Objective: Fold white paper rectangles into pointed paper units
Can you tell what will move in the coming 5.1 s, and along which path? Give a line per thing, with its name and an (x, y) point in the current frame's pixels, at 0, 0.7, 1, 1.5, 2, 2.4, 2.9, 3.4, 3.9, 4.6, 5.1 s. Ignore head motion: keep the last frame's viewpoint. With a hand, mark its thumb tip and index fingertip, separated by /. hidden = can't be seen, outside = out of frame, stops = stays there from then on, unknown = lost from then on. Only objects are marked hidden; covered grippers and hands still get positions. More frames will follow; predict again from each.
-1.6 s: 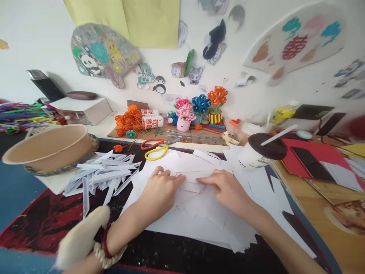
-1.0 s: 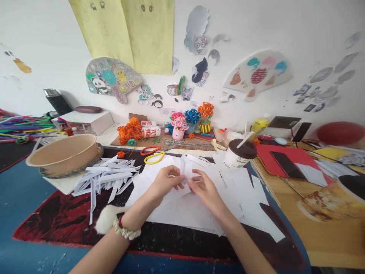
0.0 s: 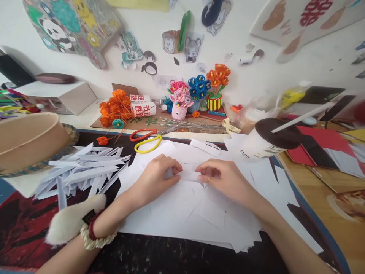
right hand: (200, 179)/(197, 174) (200, 179)/(198, 177) (199, 176)/(199, 180) (197, 177)/(199, 179) (198, 177)/(199, 179) (198, 176)/(200, 181) (198, 177)/(198, 178) (202, 174)/(199, 175) (203, 174)/(199, 175) (206, 172)/(195, 175) (205, 173)/(192, 176)

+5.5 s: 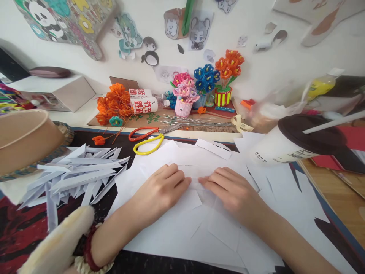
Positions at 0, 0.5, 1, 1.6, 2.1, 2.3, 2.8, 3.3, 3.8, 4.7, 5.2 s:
white paper folded into a narrow pointed unit: (194, 183) (198, 183) (196, 183) (194, 183) (194, 183) (192, 183) (194, 181) (196, 176) (198, 188) (194, 219) (161, 273)
left hand: (186, 185)/(189, 184) (186, 189)/(195, 180) (187, 188)/(195, 179) (183, 186)/(190, 180) (175, 181)/(188, 178) (169, 179)/(185, 179) (177, 176)/(188, 175) (186, 179)/(189, 179) (183, 192)/(184, 199) (183, 225)/(185, 227) outside
right hand: (210, 183)/(204, 191) (214, 183)/(202, 182) (218, 183)/(200, 178) (219, 183)/(200, 180) (226, 183)/(200, 181) (226, 183)/(200, 181) (222, 180)/(201, 177) (205, 180)/(202, 181) (215, 188)/(209, 198) (211, 212)/(205, 228) (183, 266)/outside

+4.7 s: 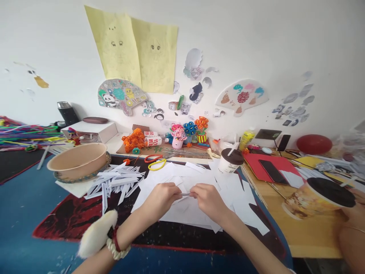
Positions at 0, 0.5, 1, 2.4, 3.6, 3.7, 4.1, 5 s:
white paper folded into a narrow pointed unit: (186, 195) (171, 215) (111, 158) hidden hidden hidden hidden hidden
white paper rectangle with a center crease: hidden hidden hidden (194, 161) (186, 171) stops
left hand: (181, 196)/(182, 199) (163, 217)/(168, 224) (106, 174)/(118, 162) (188, 169)/(189, 171) (184, 169)/(183, 171) (184, 169)/(182, 171) (184, 170)/(182, 172) (187, 170)/(185, 173)
right hand: (194, 191)/(191, 200) (181, 211)/(177, 222) (193, 213)/(194, 222) (193, 166)/(188, 156) (189, 169)/(188, 170) (189, 169)/(188, 171) stops

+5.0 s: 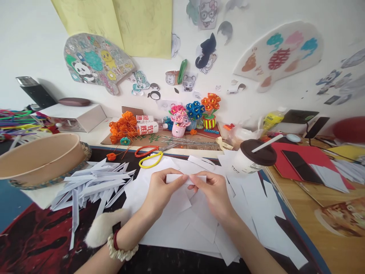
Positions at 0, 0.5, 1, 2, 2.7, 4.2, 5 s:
left hand: (189, 176)/(186, 179) (184, 172)/(181, 178) (181, 169)/(180, 177) (192, 180)/(189, 185) (185, 172)/(185, 184) (189, 180)/(187, 187) (190, 179)/(186, 187)
right hand: (191, 176)/(191, 180) (192, 175)/(192, 179) (193, 174)/(192, 177) (192, 176)/(192, 179) (197, 172)/(196, 177) (185, 188)/(191, 194) (188, 187)/(195, 193)

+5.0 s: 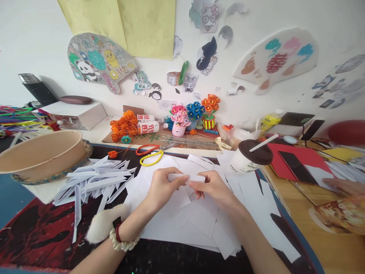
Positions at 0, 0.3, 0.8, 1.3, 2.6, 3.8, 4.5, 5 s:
white paper rectangle with a center crease: (186, 178) (186, 178) (187, 178) (186, 177) (190, 168) (192, 183) (189, 181) (187, 189)
left hand: (189, 176)/(186, 184) (190, 175)/(186, 182) (189, 175)/(186, 182) (190, 175)/(185, 181) (183, 164)/(179, 172) (183, 171)/(182, 177) (181, 172)/(184, 163) (183, 173)/(180, 173)
right hand: (188, 184)/(194, 190) (190, 182)/(198, 188) (191, 179)/(204, 187) (192, 177)/(196, 186) (198, 171)/(201, 180) (191, 184)/(183, 184) (188, 177)/(186, 186) (187, 177)/(186, 181)

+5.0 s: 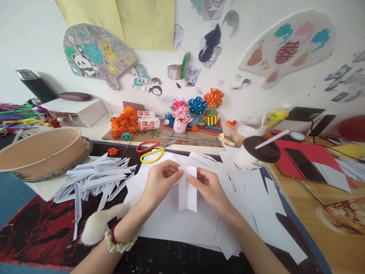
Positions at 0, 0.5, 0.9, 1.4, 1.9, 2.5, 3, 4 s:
white paper rectangle with a center crease: (188, 188) (188, 190) (192, 190) (193, 189) (197, 186) (197, 188) stops
left hand: (184, 171)/(181, 171) (182, 174)/(188, 171) (185, 176)/(193, 171) (187, 172)/(189, 174) (188, 173)/(190, 175) stops
right hand: (188, 175)/(187, 179) (190, 173)/(206, 187) (194, 171)/(193, 180) (191, 175)/(194, 185) (189, 179)/(187, 182) (189, 180)/(187, 182) (188, 181)/(188, 184) (188, 181)/(192, 187)

